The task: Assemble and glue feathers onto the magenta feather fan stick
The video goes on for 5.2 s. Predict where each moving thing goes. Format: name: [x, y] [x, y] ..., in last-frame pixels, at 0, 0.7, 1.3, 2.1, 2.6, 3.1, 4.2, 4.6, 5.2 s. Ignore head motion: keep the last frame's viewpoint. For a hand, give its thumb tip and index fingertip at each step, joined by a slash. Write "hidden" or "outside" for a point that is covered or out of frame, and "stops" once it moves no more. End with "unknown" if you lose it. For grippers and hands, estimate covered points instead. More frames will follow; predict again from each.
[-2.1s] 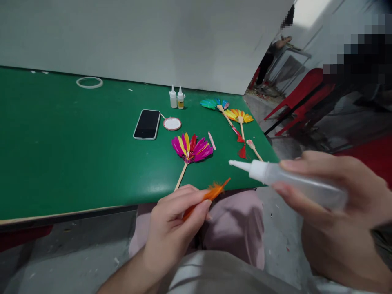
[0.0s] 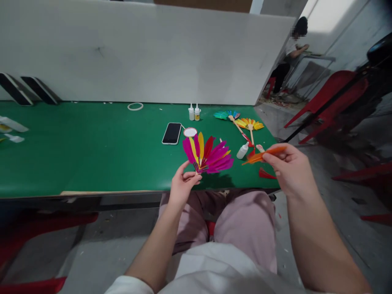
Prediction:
orange feather: [262, 155] [226, 149] [227, 150] [230, 146] [228, 147] hidden [228, 148] [226, 151] [223, 154]
magenta feather fan: [205, 159] [213, 162] [213, 164] [215, 166] [215, 165] [215, 165] [214, 166] [211, 169] [210, 171]
left hand: [201, 175]/[192, 164] [214, 181]/[211, 171] [212, 178]/[210, 175] [213, 178]/[212, 175] [214, 178]/[212, 175] [213, 177]/[212, 175] [213, 178]/[211, 178] [215, 176]/[212, 184] [214, 176]/[214, 172]
right hand: [262, 155]/[266, 150] [224, 147]/[226, 148] [227, 146]/[228, 146] [227, 142]/[228, 144] [225, 144]/[227, 149] unknown

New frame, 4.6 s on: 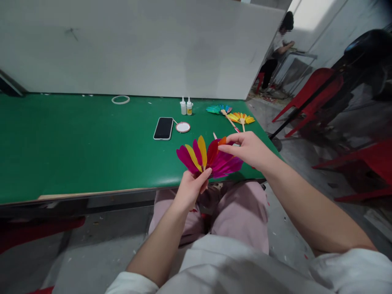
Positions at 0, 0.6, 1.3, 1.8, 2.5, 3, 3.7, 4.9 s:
orange feather: [222, 144] [219, 147] [219, 150] [217, 151] [217, 156] stops
left hand: [212, 170]/[209, 177] [210, 169]/[210, 166] [213, 170]/[212, 168] stops

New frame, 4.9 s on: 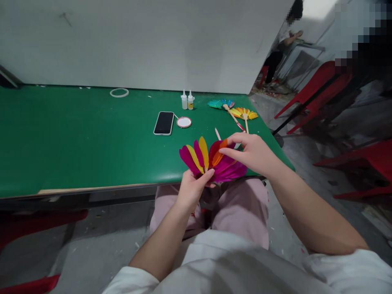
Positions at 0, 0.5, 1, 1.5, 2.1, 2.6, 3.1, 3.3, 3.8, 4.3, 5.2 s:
left hand: [214, 170]/[214, 166] [216, 170]/[216, 166] [215, 171]/[216, 167] [215, 170]/[215, 168] [216, 171]/[216, 165] [215, 169]/[214, 167] [218, 175]/[215, 177] [217, 175]/[214, 178] [217, 174]/[213, 180] [217, 175]/[211, 179] [217, 175]/[214, 175]
right hand: [222, 149]/[224, 151] [223, 153]/[222, 137] [222, 155]/[218, 132] [226, 153]/[218, 132] [224, 154]/[218, 133] [243, 170]/[239, 160] [208, 209]/[220, 221] [208, 209]/[221, 222] [208, 209]/[223, 223] [205, 213]/[222, 222] [208, 212]/[218, 224]

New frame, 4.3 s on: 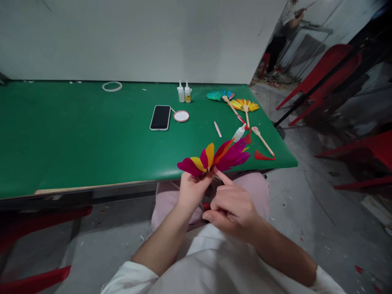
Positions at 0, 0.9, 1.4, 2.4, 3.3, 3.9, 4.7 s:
orange feather: [224, 152] [222, 152] [224, 154] [228, 155] [224, 156] [220, 151] [196, 125]
magenta feather fan: [212, 162] [211, 161] [212, 162] [215, 164] [211, 165] [209, 160] [193, 139]
left hand: [216, 171]/[210, 175] [216, 171]/[213, 171] [220, 172]/[219, 163] [219, 172]/[220, 166] [216, 170]/[216, 165] [214, 161]/[214, 159] [200, 134]/[198, 133]
right hand: [203, 213]/[222, 221] [206, 212]/[217, 224] [226, 161]/[224, 153] [220, 167]/[220, 167] [217, 166]/[217, 164] [215, 159]/[214, 158] [245, 111]/[246, 111]

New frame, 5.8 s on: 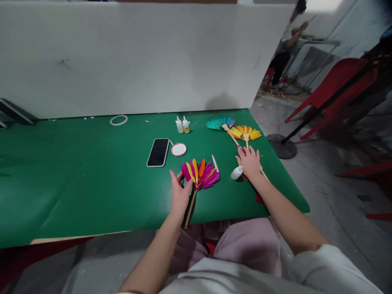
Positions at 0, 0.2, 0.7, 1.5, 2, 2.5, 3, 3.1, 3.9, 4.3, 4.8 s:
left hand: [192, 178]/[172, 168] [195, 176]/[194, 167] [200, 173]/[201, 168] [201, 175]/[202, 166] [197, 173]/[200, 167] [198, 189]/[201, 184] [198, 187]/[201, 182] [198, 187]/[201, 182] [198, 183]/[199, 181] stops
right hand: [237, 156]/[238, 150] [238, 156]/[238, 150] [237, 157]/[237, 151] [241, 156]/[241, 148] [246, 152]/[245, 147] [202, 160]/[198, 154] [205, 162]/[203, 153] [206, 163]/[204, 154] [208, 165]/[205, 155] [207, 160]/[206, 153] [217, 179]/[212, 176]

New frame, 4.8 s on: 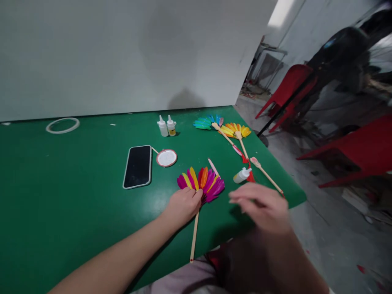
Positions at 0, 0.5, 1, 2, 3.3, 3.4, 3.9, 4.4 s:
left hand: [199, 198]/[199, 196] [199, 196]/[200, 194] [198, 198]/[199, 195] [199, 199]/[199, 197] [192, 231]/[200, 234] stops
right hand: [239, 193]/[231, 191] [236, 150]/[235, 148] [222, 134]/[220, 135] [163, 165]/[162, 149] [274, 194]/[267, 185] [273, 190]/[267, 183] [236, 157]/[233, 152] [234, 154]/[232, 151]

